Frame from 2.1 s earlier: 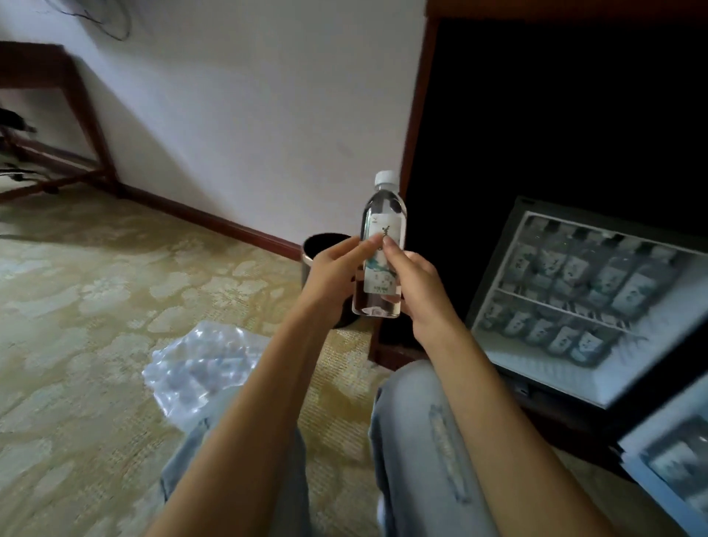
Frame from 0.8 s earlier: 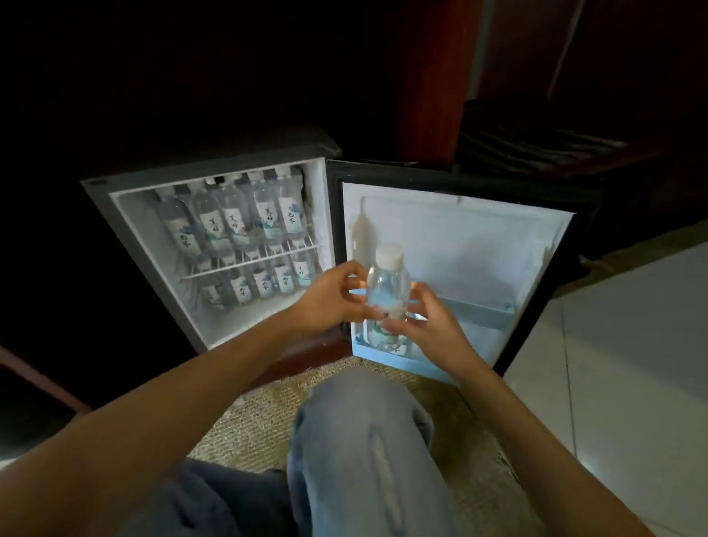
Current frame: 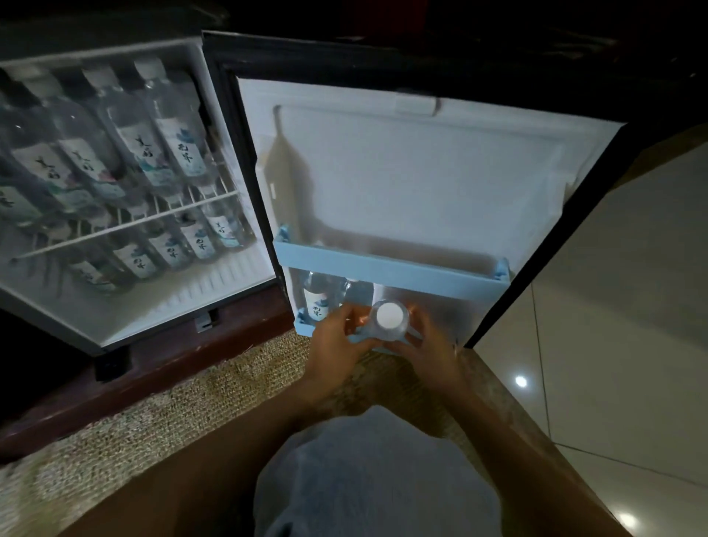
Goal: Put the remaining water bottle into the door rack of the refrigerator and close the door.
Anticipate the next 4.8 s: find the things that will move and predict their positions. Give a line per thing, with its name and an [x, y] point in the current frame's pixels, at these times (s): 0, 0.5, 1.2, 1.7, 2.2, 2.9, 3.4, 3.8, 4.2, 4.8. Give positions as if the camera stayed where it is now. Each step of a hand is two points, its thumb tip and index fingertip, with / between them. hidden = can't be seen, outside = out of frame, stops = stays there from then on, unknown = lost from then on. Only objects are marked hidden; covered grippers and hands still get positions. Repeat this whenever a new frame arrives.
clear water bottle with white cap: [388, 321] [384, 314] [390, 309] [376, 384] [376, 384] hidden hidden hidden hidden hidden
left hand: [383, 339]/[370, 319] [367, 330]/[354, 333] [355, 340]/[356, 317] [300, 296]/[314, 276] outside unknown
right hand: [382, 337]/[395, 309] [377, 337]/[392, 310] [377, 322]/[399, 314] [307, 312]/[303, 318] outside unknown

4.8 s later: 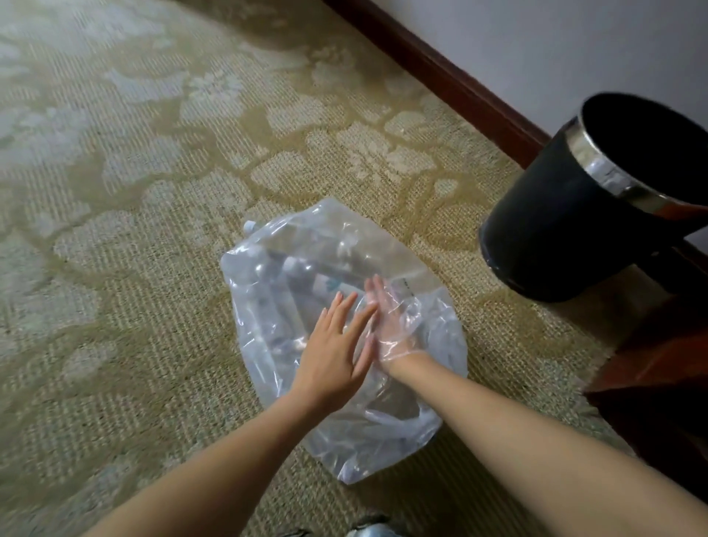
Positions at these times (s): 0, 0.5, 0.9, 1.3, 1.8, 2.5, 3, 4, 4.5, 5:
clear water bottle with white cap: [334, 290] [352, 345] [366, 387] [395, 406] [504, 342] hidden hidden hidden hidden hidden
clear plastic bottle-pack wrap: [343, 338] [342, 328] [334, 328] [334, 325] [384, 304] [384, 304] [384, 304] [384, 304] hidden hidden
left hand: [375, 331]/[374, 297] [399, 430]/[416, 352] [379, 429]/[407, 368] [389, 425]/[391, 363] [440, 324]/[371, 312] unknown

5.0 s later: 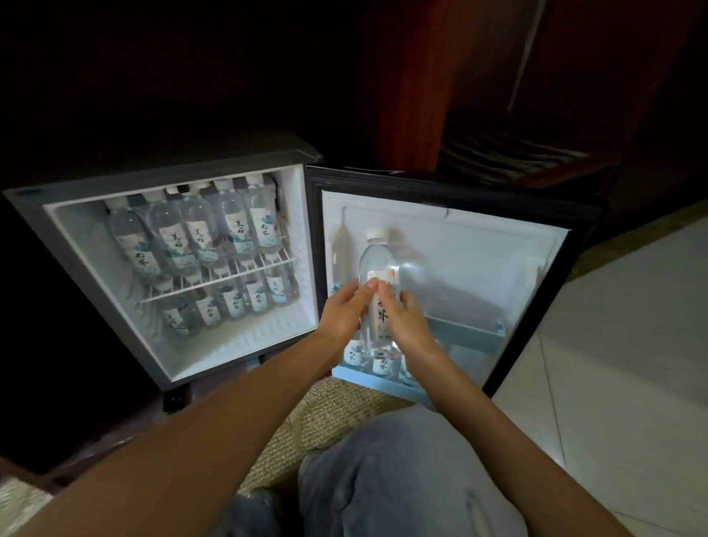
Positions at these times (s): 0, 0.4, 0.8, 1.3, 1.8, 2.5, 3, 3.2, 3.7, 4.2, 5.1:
clear water bottle with white cap: [379, 293] [423, 316] [453, 352] [454, 360] [454, 359] [449, 354] [449, 344] hidden hidden hidden hidden
left hand: [376, 281]/[383, 286] [419, 304]/[423, 299] [458, 376]/[442, 338] [453, 372]/[441, 345] [456, 371]/[439, 355] [439, 370]/[439, 362] [430, 358]/[427, 360] [401, 333]/[399, 337] [178, 318]/[180, 327] outside/[11, 389] unknown
right hand: [382, 279]/[382, 292] [425, 311]/[421, 304] [432, 371]/[452, 335] [440, 376]/[458, 347] [440, 374]/[456, 346] [445, 366]/[457, 384] [431, 362]/[428, 359] [408, 337]/[405, 334] [160, 254]/[158, 256] outside unknown

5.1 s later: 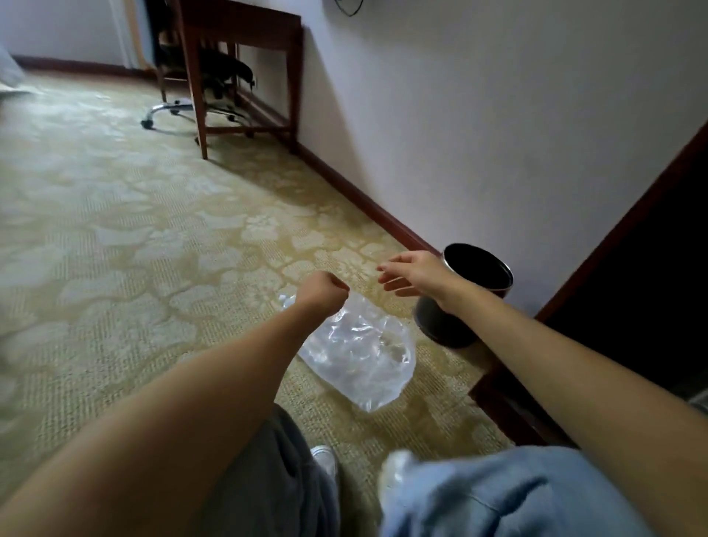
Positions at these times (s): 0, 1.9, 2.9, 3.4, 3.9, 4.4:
clear water bottle with white cap: hidden [333, 370] [360, 363] [360, 371] [364, 339] [364, 330]
clear plastic bottle-pack wrap: [354, 349] [341, 353] [330, 353] [332, 349] [338, 352] [338, 352]
left hand: [340, 293]/[347, 293] [351, 394]/[361, 357] [350, 397]/[341, 364] [366, 390]/[355, 368] [354, 344]/[355, 343] [368, 330]/[369, 336]
right hand: [381, 263]/[377, 269] [346, 391]/[355, 385] [362, 339]/[372, 341] [364, 347]/[375, 360] [386, 342]/[372, 354] [373, 337]/[366, 340]

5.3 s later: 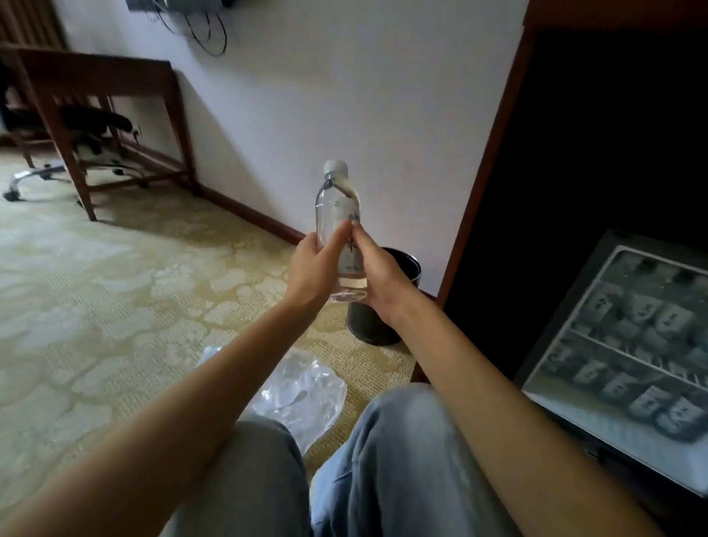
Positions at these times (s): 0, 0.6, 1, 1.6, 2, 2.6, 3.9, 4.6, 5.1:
clear water bottle with white cap: [341, 235] [379, 268] [564, 334] outside outside outside outside hidden hidden
left hand: [348, 221]/[352, 238] [373, 245]/[388, 268] [555, 317]/[558, 342] outside outside outside outside [352, 318]/[352, 314] [210, 373]/[219, 363]
right hand: [349, 220]/[324, 238] [376, 253]/[374, 271] [553, 320]/[537, 334] outside outside outside outside [439, 319]/[441, 326] [300, 323]/[301, 330]

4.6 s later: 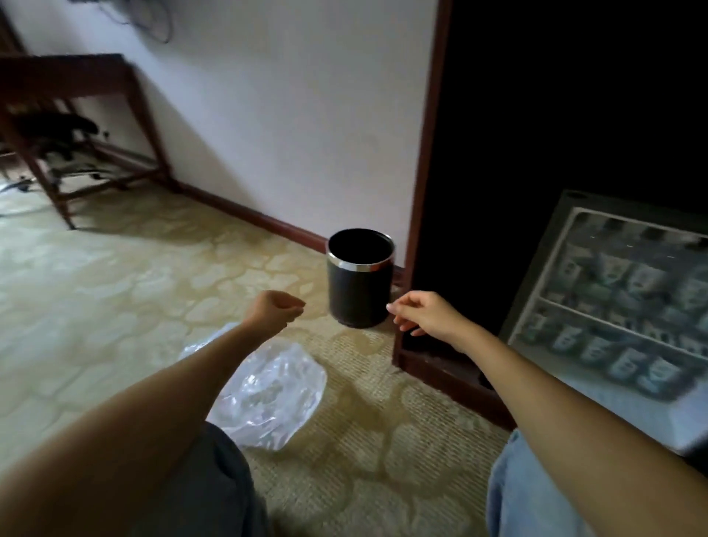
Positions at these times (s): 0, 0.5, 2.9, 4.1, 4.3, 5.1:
clear water bottle with white cap: hidden hidden [261, 382] [265, 335] [258, 320] [240, 313]
clear plastic bottle-pack wrap: [263, 390] [263, 390] [279, 380] [271, 387] [265, 387] [264, 385]
left hand: [299, 311]/[302, 307] [162, 379]/[173, 369] [272, 396]/[279, 367] [267, 408]/[260, 382] [265, 401]/[261, 369] [237, 305]/[248, 313]
right hand: [386, 305]/[391, 312] [248, 321]/[251, 328] [275, 394]/[282, 379] [284, 313]/[285, 329] [277, 316]/[276, 326] [235, 329]/[244, 323]

